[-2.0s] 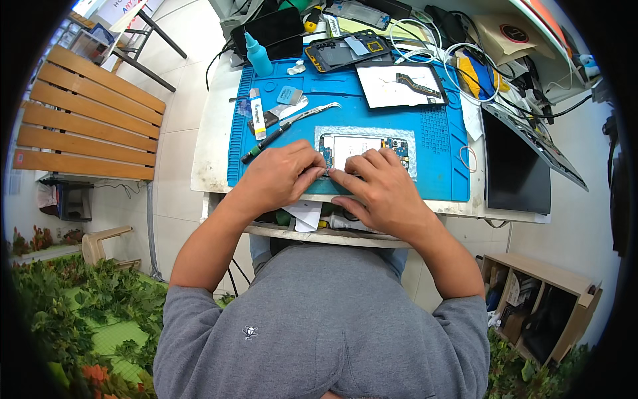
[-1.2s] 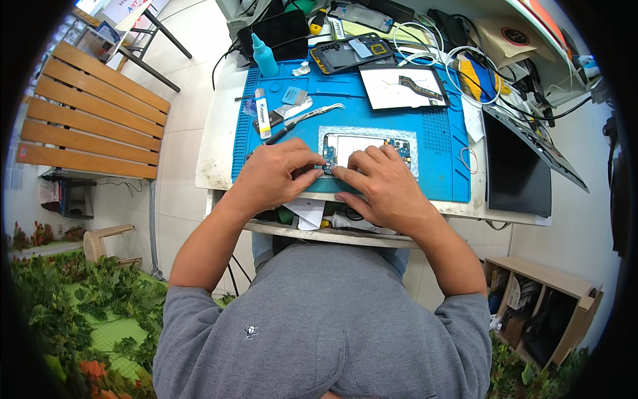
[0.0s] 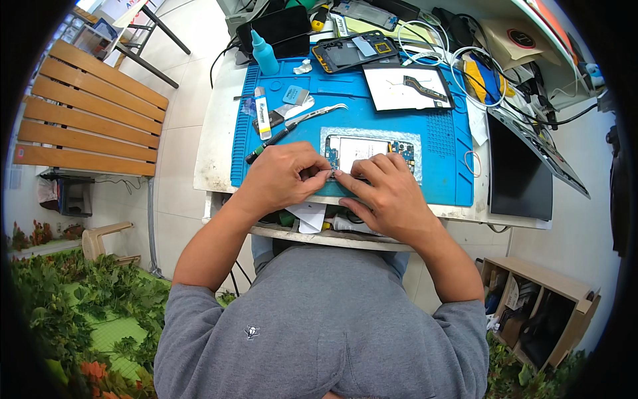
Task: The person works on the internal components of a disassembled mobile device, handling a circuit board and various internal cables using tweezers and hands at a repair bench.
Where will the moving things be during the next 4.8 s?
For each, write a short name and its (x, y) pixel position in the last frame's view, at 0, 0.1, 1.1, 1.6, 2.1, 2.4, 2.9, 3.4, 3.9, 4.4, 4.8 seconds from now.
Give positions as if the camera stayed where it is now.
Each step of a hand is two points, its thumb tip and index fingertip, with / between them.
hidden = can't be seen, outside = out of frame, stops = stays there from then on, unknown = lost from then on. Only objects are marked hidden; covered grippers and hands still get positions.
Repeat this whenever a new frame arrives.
left hand: (326, 175)/(324, 169) (325, 175)/(324, 169) (323, 176)/(325, 168) (325, 174)/(326, 169) (322, 175)/(326, 171) (324, 176)/(324, 172) (324, 172)/(324, 167) (319, 171)/(321, 164) (314, 166)/(314, 159) (322, 170)/(322, 163) (328, 172)/(324, 168)
right hand: (346, 204)/(341, 175) (346, 204)/(341, 176) (348, 205)/(341, 176) (347, 203)/(342, 174) (345, 201)/(342, 176) (345, 199)/(341, 176) (337, 179)/(339, 169) (340, 174)/(344, 169) stops

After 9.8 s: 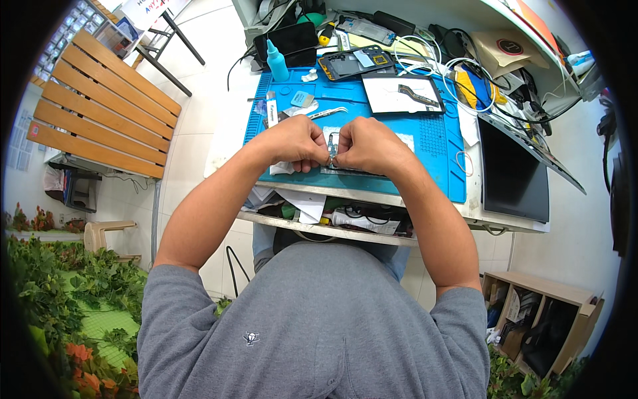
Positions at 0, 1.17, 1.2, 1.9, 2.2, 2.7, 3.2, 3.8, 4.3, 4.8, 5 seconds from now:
left hand: (327, 163)/(319, 160) (328, 164)/(319, 160) (328, 164)/(319, 160) (315, 171)/(323, 162) stops

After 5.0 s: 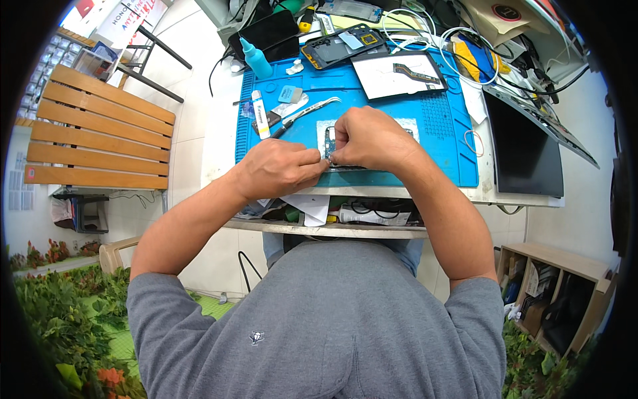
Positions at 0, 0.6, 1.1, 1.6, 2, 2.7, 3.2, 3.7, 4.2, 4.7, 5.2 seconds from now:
thin antenna cable: (330, 161) (331, 160) (332, 160) (332, 160) (332, 160) (330, 160) (336, 161) (336, 161) (334, 162) (338, 167) (349, 167)
left hand: (313, 171)/(322, 166) (314, 172)/(322, 166) (312, 174)/(322, 168) (315, 173)/(326, 166) (314, 172)/(325, 167) (315, 170)/(325, 166) (317, 171)/(324, 166) (316, 171)/(323, 166) (316, 172)/(322, 167) (313, 170)/(328, 161) (326, 170)/(337, 157)
right hand: (340, 159)/(347, 152) (339, 159)/(347, 151) (340, 159)/(349, 153) (340, 160)/(348, 153) (341, 160)/(349, 153) (341, 159)/(349, 152) (344, 160)/(348, 156) (346, 159)/(348, 156) (344, 158)/(347, 155) (358, 172)/(349, 164) (371, 180)/(366, 165)

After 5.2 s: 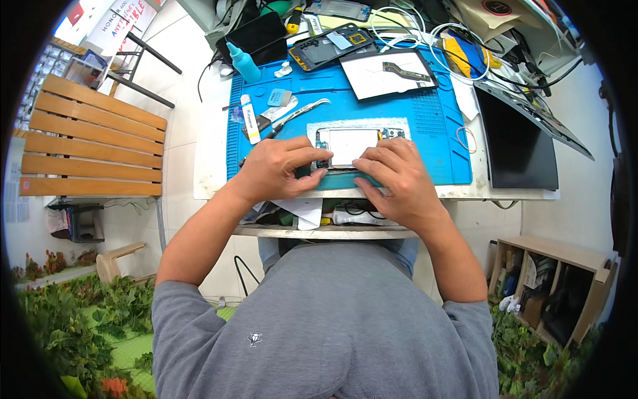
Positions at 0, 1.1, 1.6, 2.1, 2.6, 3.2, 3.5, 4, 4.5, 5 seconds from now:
thin antenna cable: (341, 169) (367, 168) (374, 168) (374, 168) (373, 168) (371, 168) (369, 168) (358, 169) stops
left hand: (318, 172)/(328, 159) (339, 172)/(342, 167) (354, 172)/(357, 166) (359, 171)/(359, 167) (356, 172)/(361, 166) (347, 173)/(359, 167) (350, 174)/(357, 167) (337, 175)/(347, 170) (330, 181)/(348, 172) (333, 179)/(348, 169)
right hand: (363, 181)/(357, 167) (403, 171)/(402, 155) (394, 183)/(391, 168) (391, 187)/(388, 170) (388, 181)/(386, 169) (388, 185)/(380, 168) (388, 184)/(378, 169) (388, 182)/(371, 166) (393, 180)/(370, 166) (395, 181)/(368, 167)

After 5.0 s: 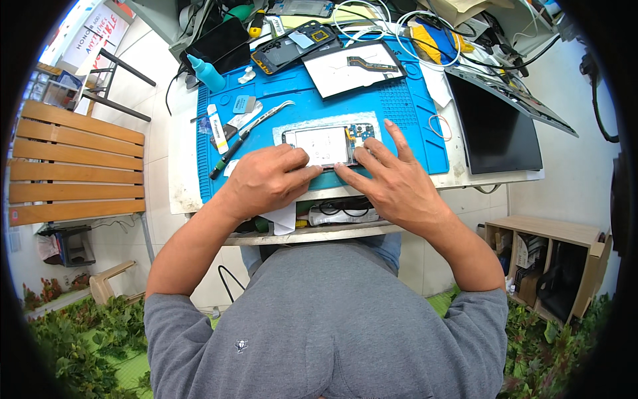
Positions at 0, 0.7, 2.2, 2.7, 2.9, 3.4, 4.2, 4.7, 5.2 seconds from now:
left hand: (304, 181)/(318, 169) (306, 170)/(304, 166) (319, 160)/(317, 153) (323, 162)/(317, 156) (323, 161)/(318, 155) (309, 160)/(305, 156) (296, 163)/(294, 158) stops

